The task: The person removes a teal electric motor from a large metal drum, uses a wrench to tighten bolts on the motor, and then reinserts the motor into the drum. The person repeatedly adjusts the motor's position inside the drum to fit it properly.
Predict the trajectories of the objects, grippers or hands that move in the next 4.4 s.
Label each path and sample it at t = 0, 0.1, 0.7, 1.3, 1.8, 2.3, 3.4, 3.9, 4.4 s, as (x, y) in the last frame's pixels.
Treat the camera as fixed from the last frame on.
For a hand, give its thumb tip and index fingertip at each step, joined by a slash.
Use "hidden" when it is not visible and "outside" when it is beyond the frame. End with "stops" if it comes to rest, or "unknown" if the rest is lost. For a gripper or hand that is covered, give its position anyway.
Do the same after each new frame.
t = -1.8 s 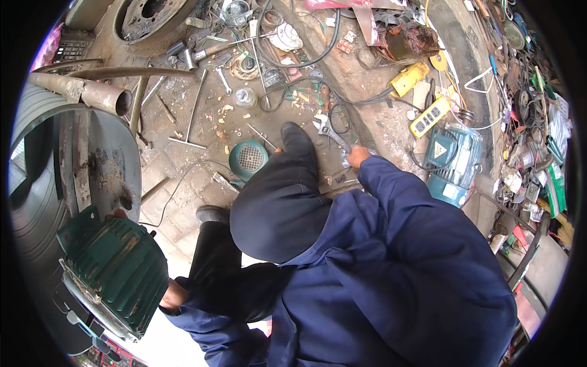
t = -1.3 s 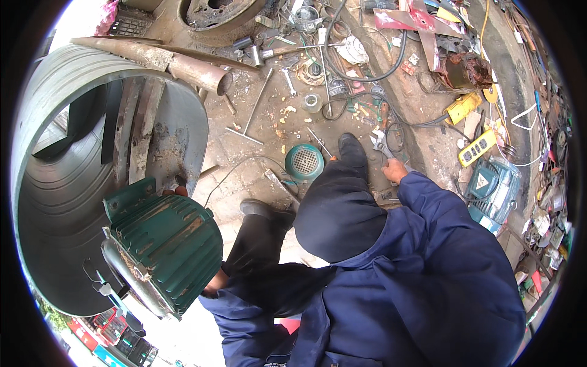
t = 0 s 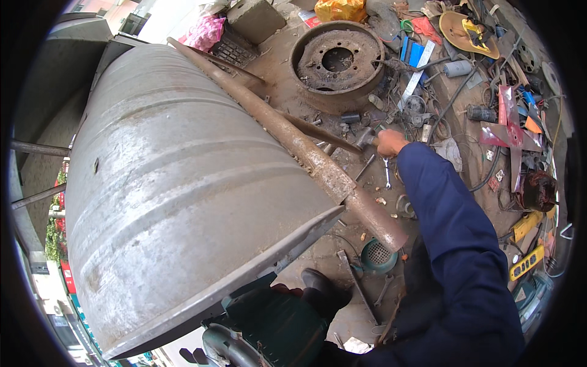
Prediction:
teal electric motor: (271, 330) (266, 330) (296, 287) (298, 303) (301, 297) (305, 295) (290, 286) (273, 284) (277, 309)
steel hammer with wooden handle: (372, 139) (381, 138) hidden outside outside outside outside (457, 258) hidden
left hand: (250, 287)/(278, 270) (249, 290)/(276, 274) (237, 287)/(264, 265) (240, 295)/(264, 271) (241, 288)/(266, 267) (245, 286)/(270, 264) (234, 288)/(263, 259) (234, 287)/(247, 267) (242, 294)/(258, 279)

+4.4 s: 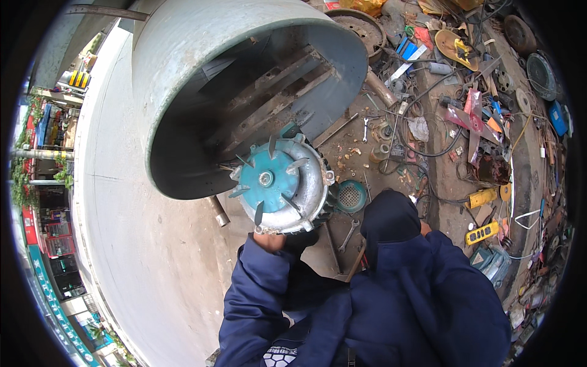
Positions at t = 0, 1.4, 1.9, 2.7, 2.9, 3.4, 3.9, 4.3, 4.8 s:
teal electric motor: (283, 185) (317, 159) (324, 160) (307, 152) (301, 147) (299, 141) (299, 142) (290, 143) (284, 149)
left hand: (251, 169)/(274, 150) (254, 173)/(300, 163) (258, 175)/(291, 168) (280, 178)/(271, 150) (285, 168)/(271, 148) (298, 159)/(277, 149) (307, 166)/(281, 150) (285, 160)/(266, 157) (267, 168)/(261, 155)
right hand: (410, 227)/(415, 224) (364, 112)/(337, 114) (375, 116)/(344, 122) (357, 115)/(321, 119) (348, 121)/(318, 126) (347, 128)/(316, 139) (345, 129)/(316, 138) (335, 131)/(316, 147) (326, 139)/(321, 138)

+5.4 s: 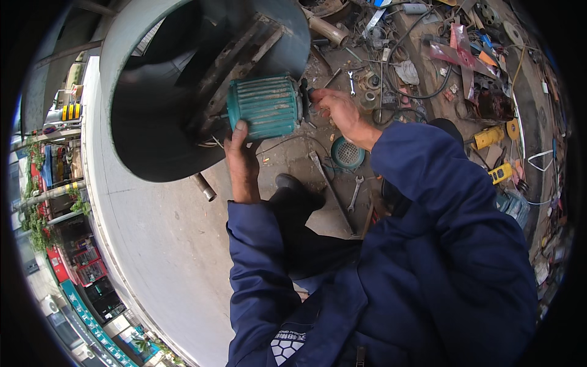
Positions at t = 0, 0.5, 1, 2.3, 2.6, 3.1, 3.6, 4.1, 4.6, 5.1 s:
teal electric motor: (264, 107) (264, 109) (264, 108) (264, 113) (265, 111) (265, 105) (266, 106) (270, 112) (233, 96) (217, 85)
left hand: (240, 124)/(243, 115) (237, 125)/(243, 114) (240, 126)/(241, 117) (259, 126)/(244, 112) (261, 122)/(242, 113) (232, 123)/(235, 117) (236, 130)/(246, 123) (229, 130)/(248, 112) (207, 121)/(220, 97) (202, 108)/(205, 91)
right hand: (320, 103)/(311, 96) (323, 121)/(313, 117) (321, 116)/(313, 119) (288, 132)/(274, 71) (285, 131)/(270, 75) (278, 116)/(268, 72) (273, 121)/(268, 73) (263, 122)/(274, 77) (215, 106)/(239, 59) (194, 80)/(221, 54)

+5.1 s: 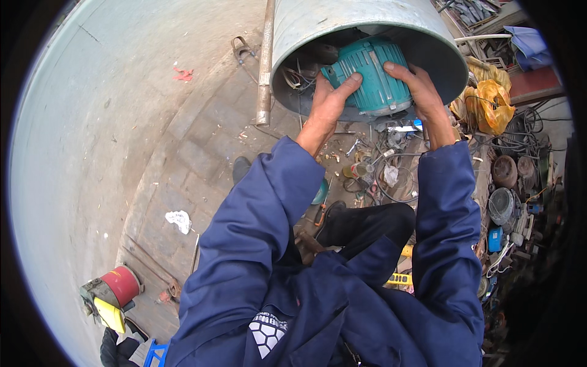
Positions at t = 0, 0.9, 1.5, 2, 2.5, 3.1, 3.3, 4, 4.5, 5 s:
teal electric motor: (371, 76) (359, 65) (360, 59) (347, 60) (350, 60) (355, 61) (352, 68) (351, 65) (353, 66) (356, 59)
teal fan cover with grille: (320, 191) (320, 191) (320, 191) (320, 191) (320, 191) (320, 191) (320, 191) (312, 186) (329, 181) (365, 172)
left hand: (357, 75)/(344, 61) (343, 64)/(338, 71) (323, 46)/(314, 47) (311, 60)/(308, 53) (343, 87)/(320, 60) (338, 78)/(318, 57) (334, 75)/(320, 56) (331, 66)/(315, 59) (344, 56)/(315, 52) (349, 56)/(318, 51)
right hand: (387, 64)/(384, 65) (365, 51)/(371, 53) (366, 46)/(375, 51) (343, 47)/(361, 52) (339, 44)/(357, 46) (371, 148)/(366, 148) (337, 187)/(337, 191) (318, 200)/(318, 202) (341, 187)/(344, 187) (384, 184)/(370, 176)

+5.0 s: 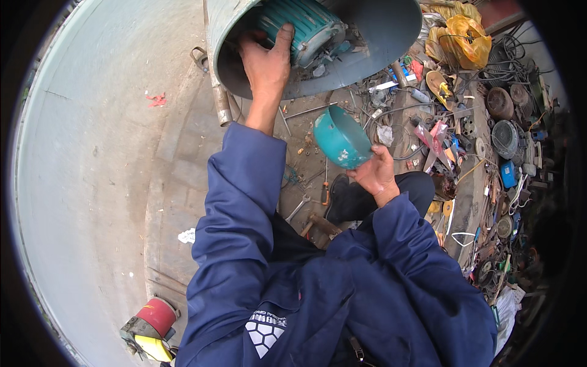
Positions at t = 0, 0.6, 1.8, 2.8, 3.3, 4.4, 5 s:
teal electric motor: (301, 29) (300, 30) (300, 30) (295, 30) (295, 27) (293, 41) hidden
teal fan cover with grille: (342, 138) (358, 130) (331, 57) (328, 47) (328, 46) (320, 58) (297, 68)
left hand: (291, 29)/(262, 35) (291, 28)/(263, 34) (276, 27)/(261, 39) (269, 31)/(259, 41) (269, 31)/(259, 42) (329, 63)/(291, 33) (332, 68)/(289, 31)
right hand: (373, 145)/(357, 141) (381, 119)/(362, 127) (355, 62)/(331, 55) (361, 40)/(324, 58) (361, 39)/(325, 56) (358, 34)/(323, 36) (324, 144)/(324, 149)

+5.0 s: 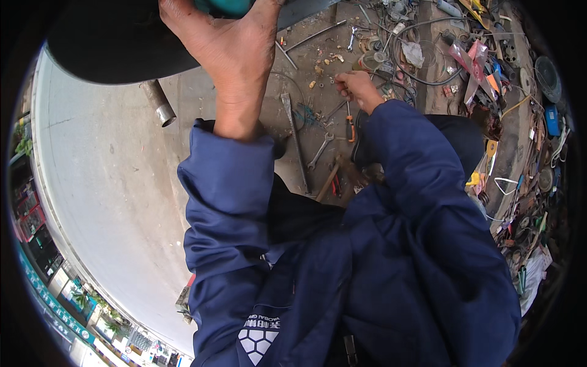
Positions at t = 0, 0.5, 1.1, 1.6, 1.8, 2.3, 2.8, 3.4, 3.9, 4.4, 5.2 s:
teal fan cover with grille: (225, 6) outside outside outside outside outside outside outside outside outside outside
small screw: hidden hidden hidden hidden hidden (346, 76) outside outside outside outside hidden
right hand: (336, 76)/(336, 81) (341, 127)/(342, 121) (343, 127)/(345, 121) (339, 128)/(340, 123) (336, 125)/(339, 120) (348, 71)/(350, 68) outside outside outside outside outside

